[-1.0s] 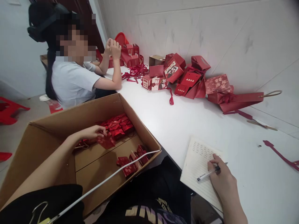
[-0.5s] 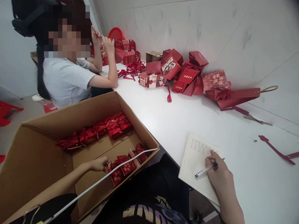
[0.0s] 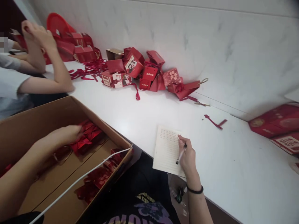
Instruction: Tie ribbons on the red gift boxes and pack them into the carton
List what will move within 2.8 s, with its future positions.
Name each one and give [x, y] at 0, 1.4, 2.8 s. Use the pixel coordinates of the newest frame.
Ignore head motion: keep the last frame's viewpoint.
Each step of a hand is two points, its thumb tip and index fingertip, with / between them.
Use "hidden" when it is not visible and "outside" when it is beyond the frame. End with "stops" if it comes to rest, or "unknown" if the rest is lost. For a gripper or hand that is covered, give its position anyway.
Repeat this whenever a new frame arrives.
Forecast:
clear pen with black grip: [181, 154] [178, 156] [177, 148]
lined notepad: [168, 151] [171, 157] [172, 157]
right hand: [181, 141]/[179, 139] [163, 139]/[166, 145] [167, 142]/[172, 149]

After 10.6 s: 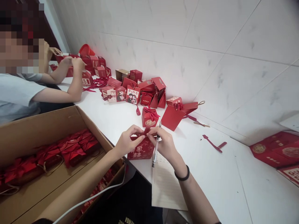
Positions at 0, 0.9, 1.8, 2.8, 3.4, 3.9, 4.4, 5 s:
clear pen with black grip: [156, 149] [159, 151] [163, 150] [161, 150] [161, 151] [162, 151] [173, 145] [159, 157]
red floral gift box: [142, 147] [147, 152] [147, 151] [147, 150] [147, 151] [147, 151] [131, 138] [66, 166]
left hand: [143, 136]/[141, 134] [144, 141]/[152, 133] [145, 142]/[152, 133] [146, 140]/[153, 134] [145, 142]/[153, 134] [146, 142]/[150, 128] [121, 125]/[121, 125] [51, 163]/[54, 160]
right hand: [150, 134]/[150, 136] [152, 139]/[151, 140] [154, 140]/[153, 142] [155, 140]/[153, 142] [154, 140]/[152, 142] [155, 141]/[153, 143] [165, 139]/[165, 136] [163, 155]/[164, 156]

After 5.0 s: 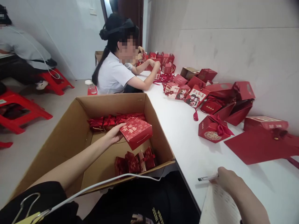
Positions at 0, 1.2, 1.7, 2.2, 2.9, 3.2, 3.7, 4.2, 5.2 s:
clear pen with black grip: [209, 177] [209, 178] [230, 220] [231, 221] outside outside outside outside outside
lined notepad: [221, 207] [221, 207] [221, 207] [224, 206] [220, 212] [221, 217] [223, 221] outside [222, 222]
red floral gift box: [136, 132] [111, 171] [117, 167] hidden hidden hidden hidden hidden hidden
left hand: [127, 125]/[128, 124] [114, 170]/[111, 162] [154, 126]/[154, 123] [255, 197]/[251, 190] [246, 192]/[248, 184] [248, 191]/[252, 186] [229, 183]/[251, 184] [233, 185]/[252, 185] [229, 184]/[252, 184]
right hand: [215, 178]/[218, 180] [213, 178]/[216, 181] [234, 215]/[234, 203] [238, 214]/[243, 202] [251, 188]/[253, 199] [244, 184]/[249, 199] [240, 186]/[250, 204] [238, 188]/[251, 205] [268, 192]/[268, 209]

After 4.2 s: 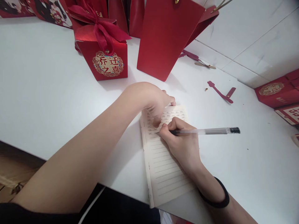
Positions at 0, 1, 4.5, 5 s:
clear pen with black grip: [199, 131] [206, 123] [199, 143] [199, 143]
lined notepad: [168, 159] [167, 156] [178, 164] [178, 164]
right hand: [164, 126]/[177, 138] [185, 110]/[189, 125] unknown

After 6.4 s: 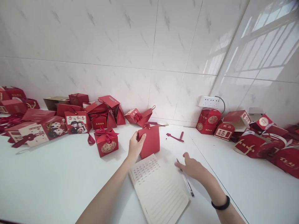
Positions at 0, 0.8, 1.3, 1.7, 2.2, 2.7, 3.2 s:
clear pen with black grip: [185, 179] [185, 155] [214, 154] [203, 156] [187, 161] [187, 163] [188, 163]
lined notepad: [158, 190] [158, 190] [159, 194] [151, 182] [139, 164] stops
plain red gift box with window and loop handle: [149, 141] [160, 146] [186, 136] [172, 160] [164, 169] [165, 170] [165, 172]
left hand: [145, 134]/[143, 136] [173, 160]/[179, 151] [177, 193]/[173, 173] unknown
right hand: [179, 164]/[180, 157] [173, 150]/[177, 147] [203, 140]/[212, 148] [187, 145]/[198, 151] [174, 154]/[182, 157] [176, 156]/[184, 160] [176, 155]/[183, 162]

